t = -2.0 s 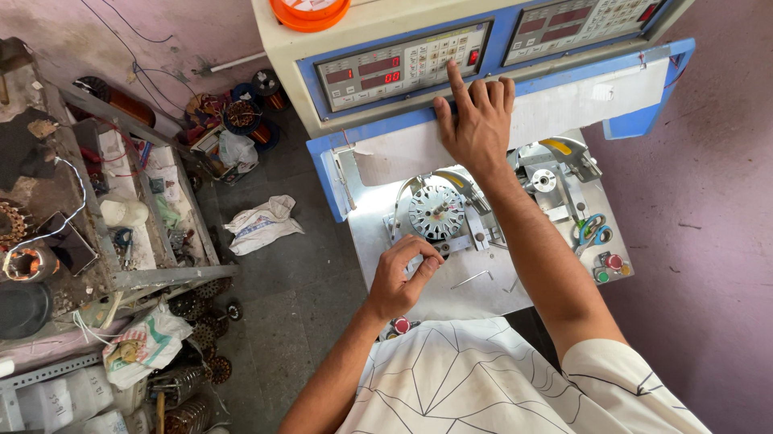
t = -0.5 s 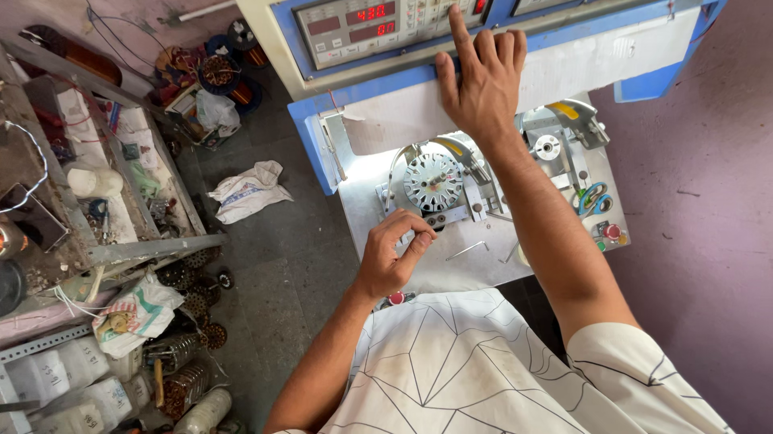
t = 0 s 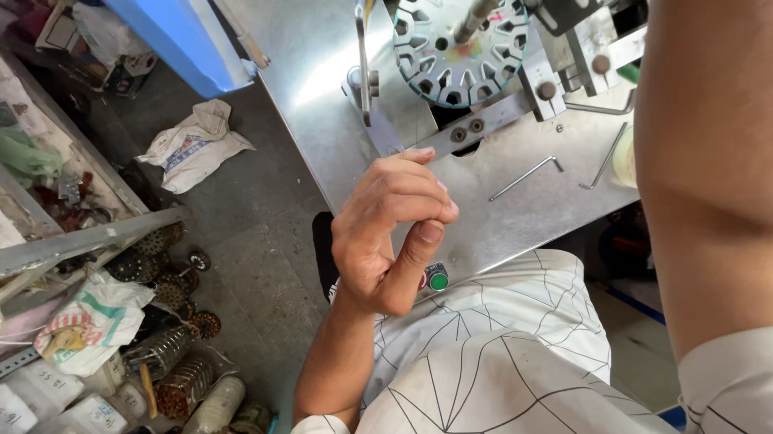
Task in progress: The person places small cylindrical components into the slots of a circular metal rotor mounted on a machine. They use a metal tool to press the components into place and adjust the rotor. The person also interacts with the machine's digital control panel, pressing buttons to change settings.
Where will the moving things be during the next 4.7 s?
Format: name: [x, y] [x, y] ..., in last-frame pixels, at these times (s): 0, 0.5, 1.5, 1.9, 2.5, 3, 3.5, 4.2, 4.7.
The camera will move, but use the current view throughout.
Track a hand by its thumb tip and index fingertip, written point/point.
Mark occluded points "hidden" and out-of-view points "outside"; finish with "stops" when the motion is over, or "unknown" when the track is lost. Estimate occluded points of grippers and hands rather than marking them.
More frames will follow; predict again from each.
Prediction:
left hand: [439, 216]/[443, 214] [456, 272]/[467, 268] [483, 231]/[484, 231] [478, 229]/[481, 229] [483, 224]/[486, 225] [487, 230]/[490, 230] [469, 236]/[476, 235] [475, 253]/[476, 252] [441, 252]/[417, 247]

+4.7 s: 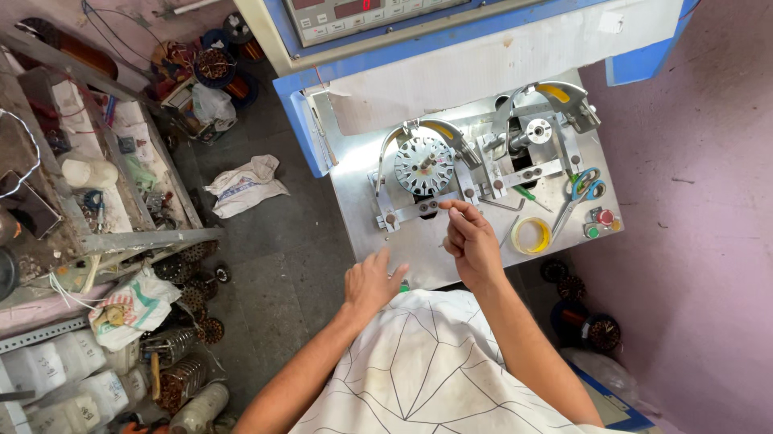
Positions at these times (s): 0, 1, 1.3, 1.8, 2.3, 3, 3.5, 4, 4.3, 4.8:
silver L-shaped hex key: [464, 237] [464, 237] [464, 237] [464, 237] [464, 237] [464, 237] [444, 217] [421, 189] stops
round slotted metal rotor: [424, 166] [424, 166] [424, 166] [424, 166] [424, 166] [424, 166] [424, 166] [414, 149] stops
left hand: [406, 266]/[390, 261] [410, 290]/[397, 273] [399, 282]/[389, 272] [397, 280]/[386, 268] [399, 276]/[382, 267] [437, 231]/[430, 225] [435, 199]/[436, 197] [402, 171]/[399, 166] [405, 171]/[405, 168] [412, 172]/[412, 174]
right hand: [454, 211]/[445, 205] [483, 267]/[471, 261] [484, 264]/[471, 258] [481, 260]/[469, 254] [478, 246]/[467, 240] [463, 210]/[467, 193] [449, 223]/[451, 227] [426, 198]/[422, 206] [425, 200]/[420, 213] [429, 198]/[430, 212]

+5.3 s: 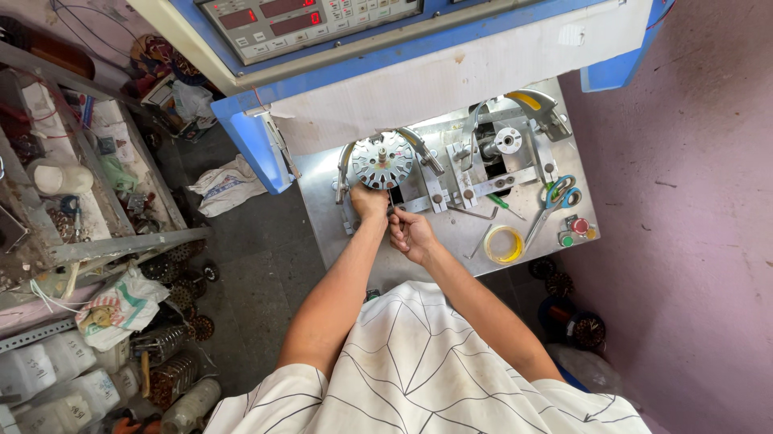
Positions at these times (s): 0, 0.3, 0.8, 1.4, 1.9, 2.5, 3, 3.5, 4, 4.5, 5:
left hand: [383, 184]/[384, 184] [384, 184]/[387, 182] [384, 179]/[382, 181] [404, 201]/[362, 185] [412, 189]/[346, 168] [413, 189]/[349, 170] [413, 190]/[349, 171] [413, 191]/[350, 173] [414, 190]/[350, 174] [413, 188]/[349, 170] [384, 252]/[364, 234]
right hand: [398, 208]/[396, 223] [392, 211]/[392, 227] [396, 208]/[399, 219] [353, 59]/outside [345, 56]/outside [343, 59]/[358, 3] [344, 57]/[358, 2] [346, 54]/outside [345, 53]/outside [413, 183]/[438, 148] [434, 260]/[438, 242]

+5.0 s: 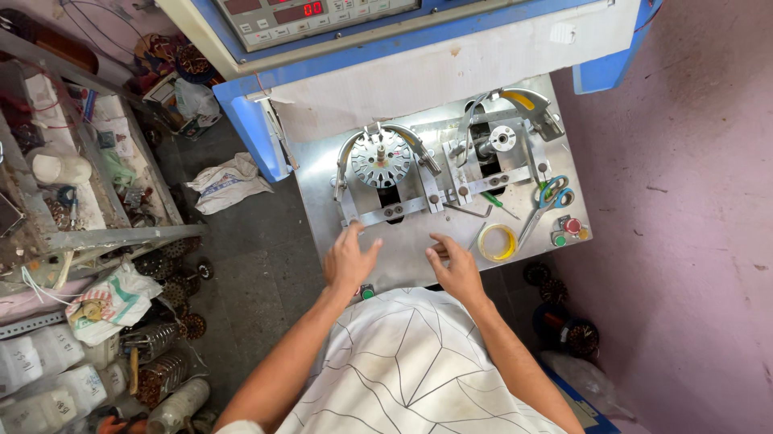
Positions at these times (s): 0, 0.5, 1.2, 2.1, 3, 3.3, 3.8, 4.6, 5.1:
left hand: [379, 243]/[359, 225] [373, 297]/[357, 280] [359, 253]/[344, 251] [312, 97]/[318, 84] [395, 249]/[375, 236] [374, 293]/[361, 285] [371, 300]/[362, 284] [388, 242]/[391, 243] [398, 252]/[403, 251]
right hand: [428, 251]/[432, 234] [410, 257]/[415, 234] [358, 183]/[418, 149] [363, 175]/[415, 140] [403, 165]/[396, 163] [410, 234]/[399, 228] [417, 238]/[405, 235] [391, 199]/[387, 200] [401, 177]/[401, 173]

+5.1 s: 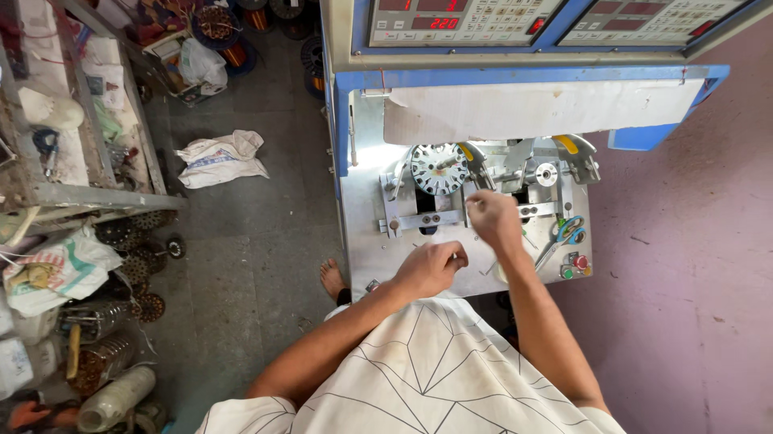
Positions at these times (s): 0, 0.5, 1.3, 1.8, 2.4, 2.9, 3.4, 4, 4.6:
silver L-shaped hex key: [441, 264] [441, 264] [441, 264] [441, 264] [441, 264] [434, 259] [439, 242] [430, 213] [429, 216]
left hand: [458, 263]/[460, 264] [442, 276]/[435, 264] [433, 271]/[428, 260] [435, 274]/[430, 262] [441, 280]/[434, 267] [431, 258]/[423, 250] [437, 230]/[432, 226] [428, 188]/[428, 188] [431, 189]/[429, 189]
right hand: [467, 194]/[465, 190] [454, 186]/[454, 185] [459, 177]/[458, 179] [454, 160]/[453, 159] [459, 145]/[458, 151] [436, 199]/[441, 196] [442, 252]/[444, 254] [432, 222]/[435, 218] [434, 223]/[436, 219]

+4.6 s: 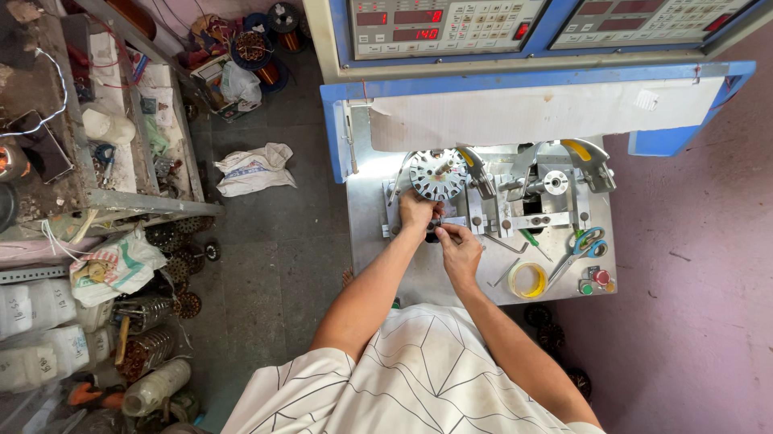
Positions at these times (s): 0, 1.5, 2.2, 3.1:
silver L-shaped hex key: [436, 223] [442, 222] [443, 220] [445, 269]
left hand: [438, 195]/[437, 196] [435, 191]/[436, 193] [445, 196]/[442, 199] [327, 326]/[324, 323]
right hand: [440, 230]/[443, 226] [452, 220]/[446, 224] [454, 222]/[443, 230] [455, 300]/[444, 304]

